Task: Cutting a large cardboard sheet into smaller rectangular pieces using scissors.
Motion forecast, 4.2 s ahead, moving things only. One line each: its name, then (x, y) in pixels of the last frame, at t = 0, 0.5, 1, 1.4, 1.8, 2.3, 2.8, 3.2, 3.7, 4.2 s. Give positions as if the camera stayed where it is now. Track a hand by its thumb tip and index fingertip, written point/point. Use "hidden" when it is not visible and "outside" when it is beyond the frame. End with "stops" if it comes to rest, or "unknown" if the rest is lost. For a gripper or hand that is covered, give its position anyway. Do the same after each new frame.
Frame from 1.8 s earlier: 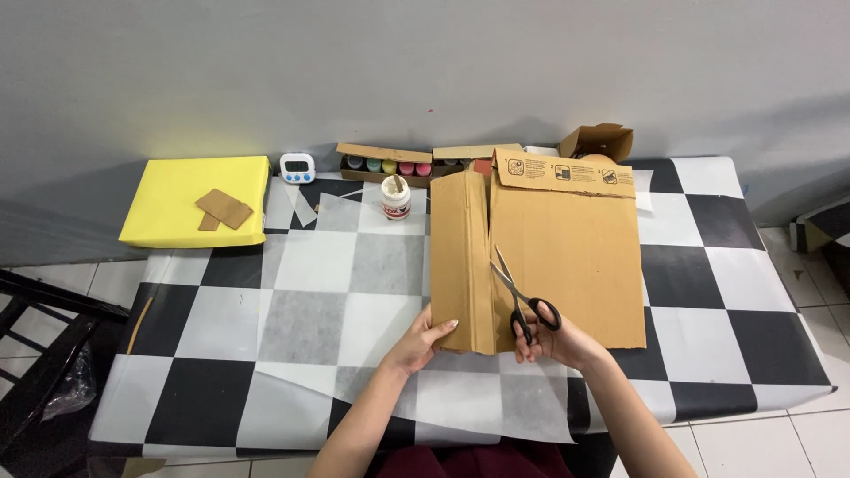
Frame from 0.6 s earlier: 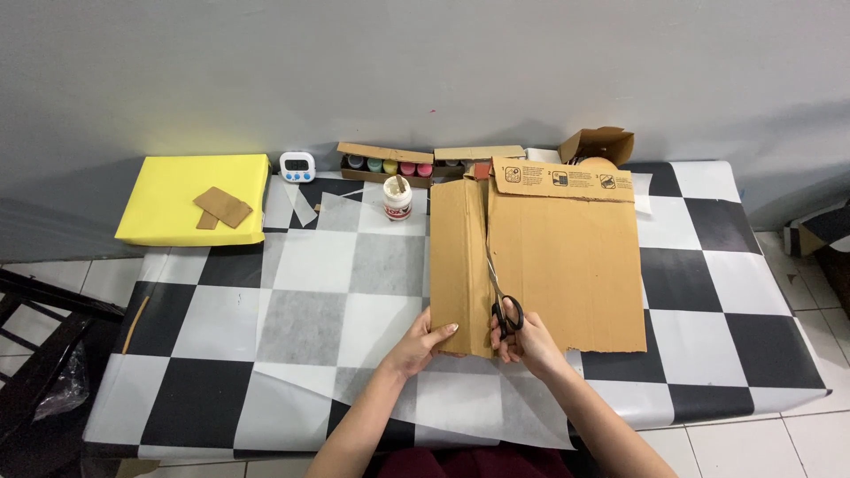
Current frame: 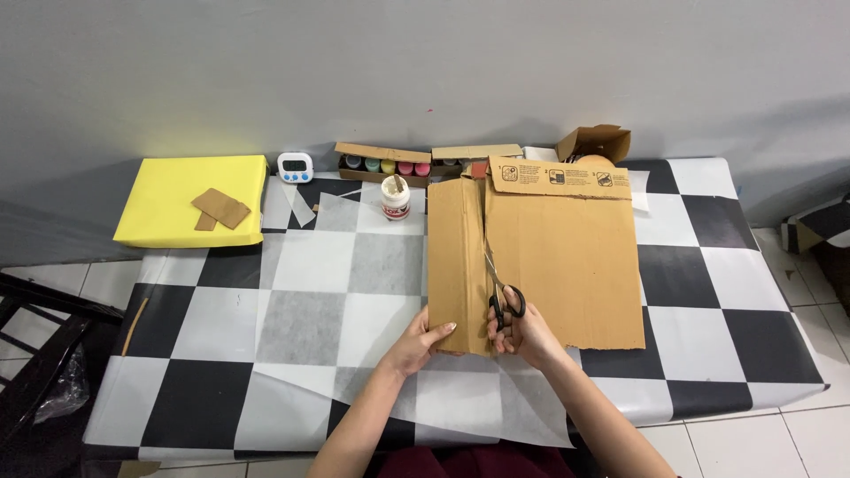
black-handled scissors: (499, 285) (498, 290) (494, 289) (491, 289) (492, 283) (531, 276) (601, 222) (592, 254) (561, 265) (518, 309)
creased cardboard strip: (457, 267) (457, 268) (455, 269) (453, 268) (452, 268) (447, 267) (476, 285) (465, 227) (440, 243) (431, 240)
left hand: (456, 325)/(456, 306) (458, 329)/(455, 309) (454, 268)/(441, 254) (451, 272)/(434, 255) (448, 276)/(438, 257) (436, 276)/(435, 257) (433, 284)/(448, 260) (489, 302)/(481, 249) (476, 258)/(472, 246) (459, 255)/(461, 244)
right hand: (504, 285)/(489, 316) (499, 290)/(490, 318) (495, 293)/(487, 319) (494, 291)/(482, 318) (496, 288)/(482, 315) (540, 295)/(511, 304) (555, 242)/(572, 231) (547, 251)/(565, 249) (522, 267)/(537, 270) (501, 340)/(499, 328)

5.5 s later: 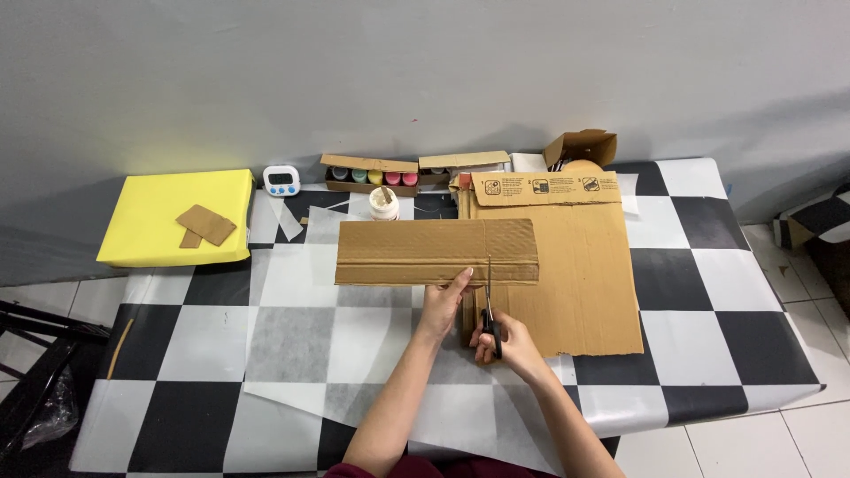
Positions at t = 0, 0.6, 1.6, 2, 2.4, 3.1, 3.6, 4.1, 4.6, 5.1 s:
black-handled scissors: (489, 308) (490, 309) (490, 307) (491, 306) (492, 306) (494, 303) (495, 299) (495, 294) (498, 289) (495, 287)
right hand: (478, 335)/(478, 329) (477, 337)/(478, 329) (480, 329)/(481, 332) (479, 328)/(482, 336) (480, 325)/(483, 336) (482, 322)/(486, 335) (484, 317)/(486, 332) (486, 313)/(489, 328) (489, 304)/(491, 321) (487, 302)/(487, 318)

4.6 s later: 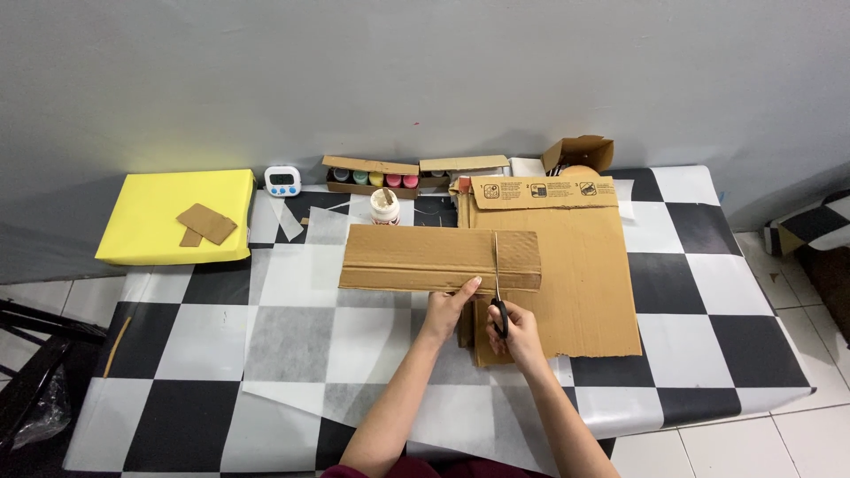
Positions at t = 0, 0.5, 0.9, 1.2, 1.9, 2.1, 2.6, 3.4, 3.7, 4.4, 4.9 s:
black-handled scissors: (498, 291) (495, 288) (495, 288) (495, 287) (497, 285) (496, 284) (494, 279) (494, 278) (493, 277) (512, 267) (544, 258)
creased cardboard strip: (441, 259) (440, 259) (440, 258) (440, 259) (439, 261) (439, 259) (438, 259) (430, 260) (420, 261) (421, 260) (442, 248)
left hand: (481, 284)/(470, 271) (478, 282)/(469, 272) (478, 281)/(469, 270) (478, 283)/(467, 269) (481, 284)/(468, 270) (482, 284)/(469, 269) (482, 282)/(467, 266) (481, 281)/(466, 267) (478, 278)/(467, 268) (484, 282)/(469, 268) (457, 268)/(450, 258)
right hand: (489, 305)/(491, 322) (487, 304)/(487, 319) (487, 304)/(489, 320) (485, 301)/(485, 317) (488, 296)/(486, 313) (486, 299)/(487, 313) (483, 295)/(486, 310) (482, 292)/(487, 309) (481, 292)/(485, 308) (488, 287)/(500, 279) (515, 275)/(523, 270)

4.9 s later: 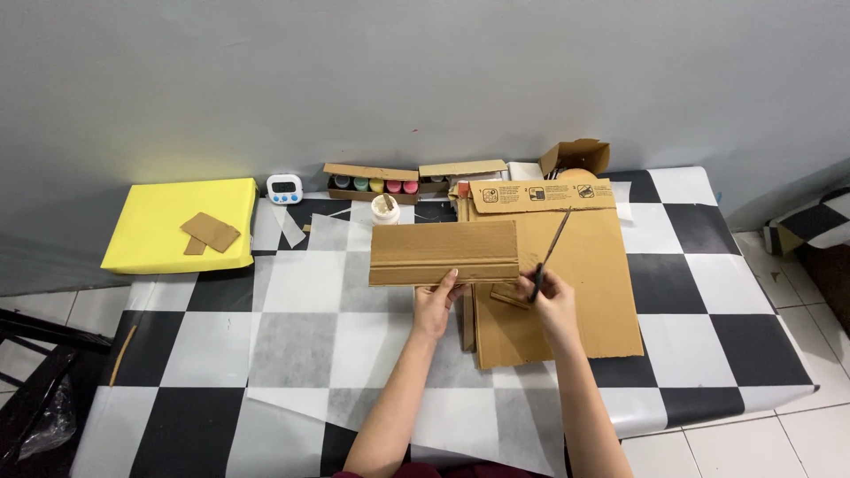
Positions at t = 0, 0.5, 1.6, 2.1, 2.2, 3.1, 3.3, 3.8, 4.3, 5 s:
black-handled scissors: (545, 262) (501, 312) (492, 300) (492, 300) (491, 300) (492, 300) (491, 299) (491, 300) (492, 297) (494, 293)
right hand: (516, 279)/(524, 274) (481, 340)/(491, 332) (476, 322)/(480, 320) (475, 322)/(480, 321) (475, 321)/(481, 321) (476, 321)/(481, 323) (477, 321)/(482, 323) (477, 319)/(484, 327) (479, 315)/(486, 325) (480, 310)/(489, 323)

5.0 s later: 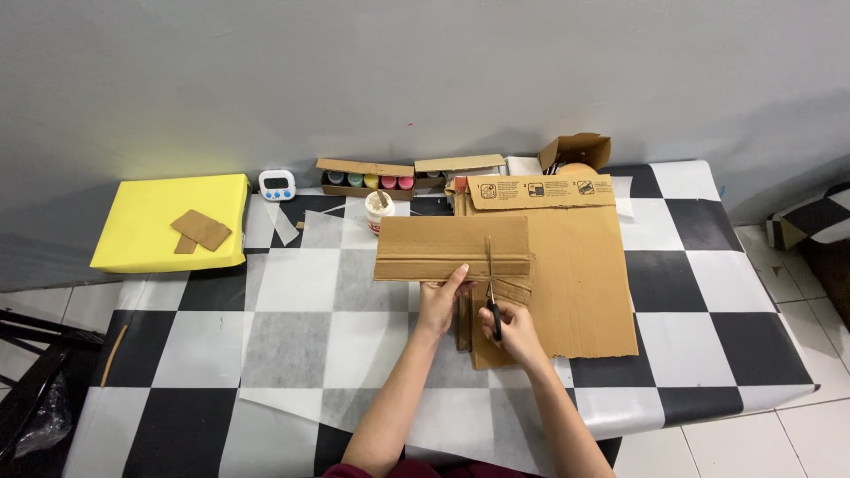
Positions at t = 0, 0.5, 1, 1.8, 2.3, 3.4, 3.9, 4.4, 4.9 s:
black-handled scissors: (491, 292) (493, 285) (495, 279) (497, 275) (496, 274) (530, 262) (547, 252) (537, 282) (512, 308)
creased cardboard strip: (453, 250) (454, 251) (456, 252) (457, 254) (446, 255) (436, 258) (462, 254) (458, 245) (457, 241)
small creased cardboard rectangle: hidden hidden hidden hidden hidden (516, 278) (506, 314) stops
left hand: (469, 268)/(458, 255) (471, 268)/(461, 258) (475, 270)/(465, 260) (479, 272)/(467, 261) (475, 272)/(466, 265) (473, 271)/(463, 261) (455, 266)/(447, 255) (444, 260)/(435, 250) (441, 258)/(435, 250)
right hand: (477, 310)/(486, 323) (482, 302)/(490, 318) (483, 291)/(486, 306) (482, 286)/(486, 301) (480, 288)/(488, 305) (492, 279)/(504, 278) (504, 268)/(517, 259) (521, 293)/(519, 294) (492, 326)/(498, 326)

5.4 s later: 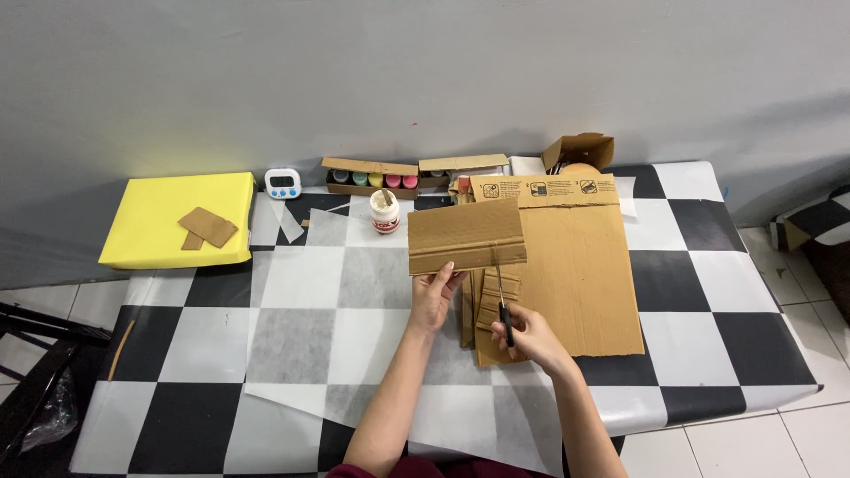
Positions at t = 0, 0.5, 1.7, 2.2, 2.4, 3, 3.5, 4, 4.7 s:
right hand: (488, 325)/(497, 329) (482, 331)/(489, 327) (480, 325)/(483, 322) (482, 325)/(483, 323) (482, 325)/(483, 323) (485, 320)/(486, 325) (486, 317)/(494, 332) (488, 305)/(486, 321) (489, 302)/(489, 318)

